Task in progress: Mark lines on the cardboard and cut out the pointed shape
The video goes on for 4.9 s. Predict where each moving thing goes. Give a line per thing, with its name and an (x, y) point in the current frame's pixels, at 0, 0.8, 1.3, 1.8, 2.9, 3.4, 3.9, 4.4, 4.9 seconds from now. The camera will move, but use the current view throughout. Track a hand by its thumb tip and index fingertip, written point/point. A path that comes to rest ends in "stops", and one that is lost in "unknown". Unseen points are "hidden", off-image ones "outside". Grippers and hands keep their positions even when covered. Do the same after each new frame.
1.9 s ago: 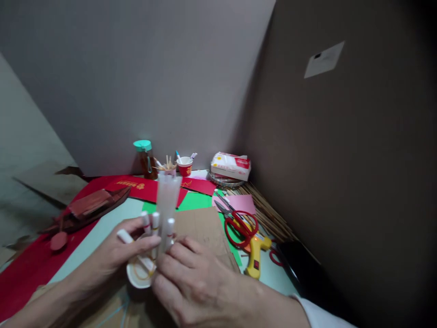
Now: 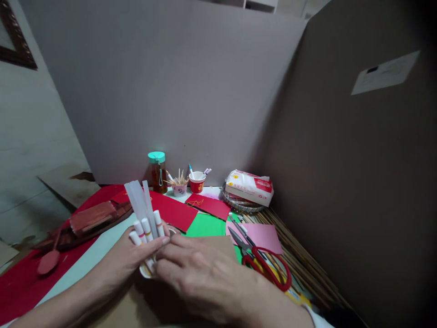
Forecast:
paper cup of markers and glue sticks: (152, 260) (163, 252) (163, 252) (160, 254) (153, 260) (157, 260) (156, 261) (170, 234) (205, 184)
small red rectangular card: (208, 206) (208, 206) (208, 206) (208, 206) (229, 200) (203, 244) stops
right hand: (164, 275)/(158, 271) (200, 172)/(203, 171) (203, 173)/(206, 172) (202, 186)/(205, 183) (222, 191)/(223, 190) (200, 220)/(200, 213) (208, 215)/(208, 207) (203, 210)/(204, 202) (272, 186)/(275, 185)

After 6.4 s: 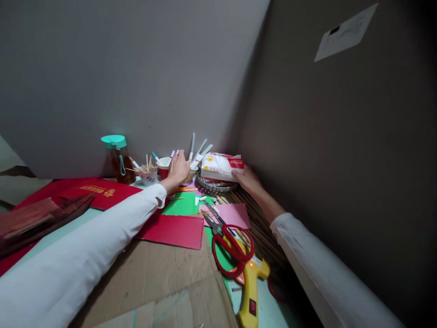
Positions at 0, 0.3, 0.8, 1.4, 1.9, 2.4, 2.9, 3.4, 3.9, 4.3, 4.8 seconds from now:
white and red tissue pack: (222, 167) (221, 166) (222, 166) (232, 137) (230, 151) (222, 165) stops
left hand: (193, 160)/(188, 153) (194, 166)/(192, 159) (189, 173)/(188, 167) (193, 172)/(192, 166) (194, 173)/(194, 166) (208, 198)/(212, 188) (206, 212)/(210, 202) (198, 236)/(205, 223) (194, 237)/(201, 224) (190, 237)/(193, 226) (174, 201)/(173, 194)
right hand: (230, 175)/(234, 171) (232, 174)/(237, 171) (234, 177)/(238, 173) (241, 148)/(245, 149) (240, 151)/(244, 153) (232, 171)/(236, 170) (235, 211)/(236, 206) (236, 229)/(237, 219) (249, 228)/(252, 219) (253, 226)/(256, 218) (255, 219)/(258, 213)

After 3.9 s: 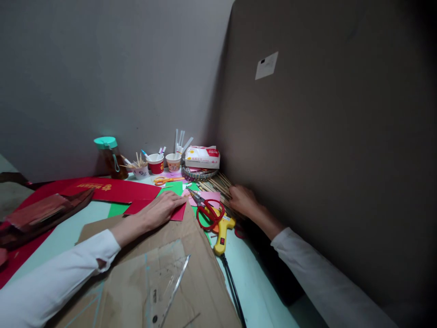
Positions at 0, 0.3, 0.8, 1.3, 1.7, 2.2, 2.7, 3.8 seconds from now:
left hand: (184, 213)/(188, 203) (181, 213)/(182, 205) (165, 188)/(164, 183) (185, 193)/(184, 187) (183, 197)/(183, 191) (188, 196)/(188, 190) (182, 189)/(181, 184) (157, 191)/(154, 188)
right hand: (225, 201)/(228, 196) (228, 200)/(231, 194) (229, 195)/(232, 190) (230, 195)/(232, 191) (221, 198)/(224, 194) (212, 208)/(215, 203) (222, 203)/(225, 199) (181, 192)/(181, 186)

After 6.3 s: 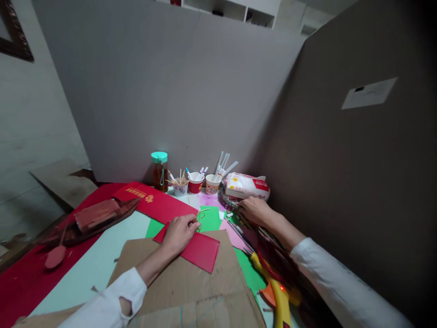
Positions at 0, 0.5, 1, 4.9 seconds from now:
right hand: (239, 214)/(240, 207) (217, 206)/(217, 198) (219, 204)/(219, 197) unknown

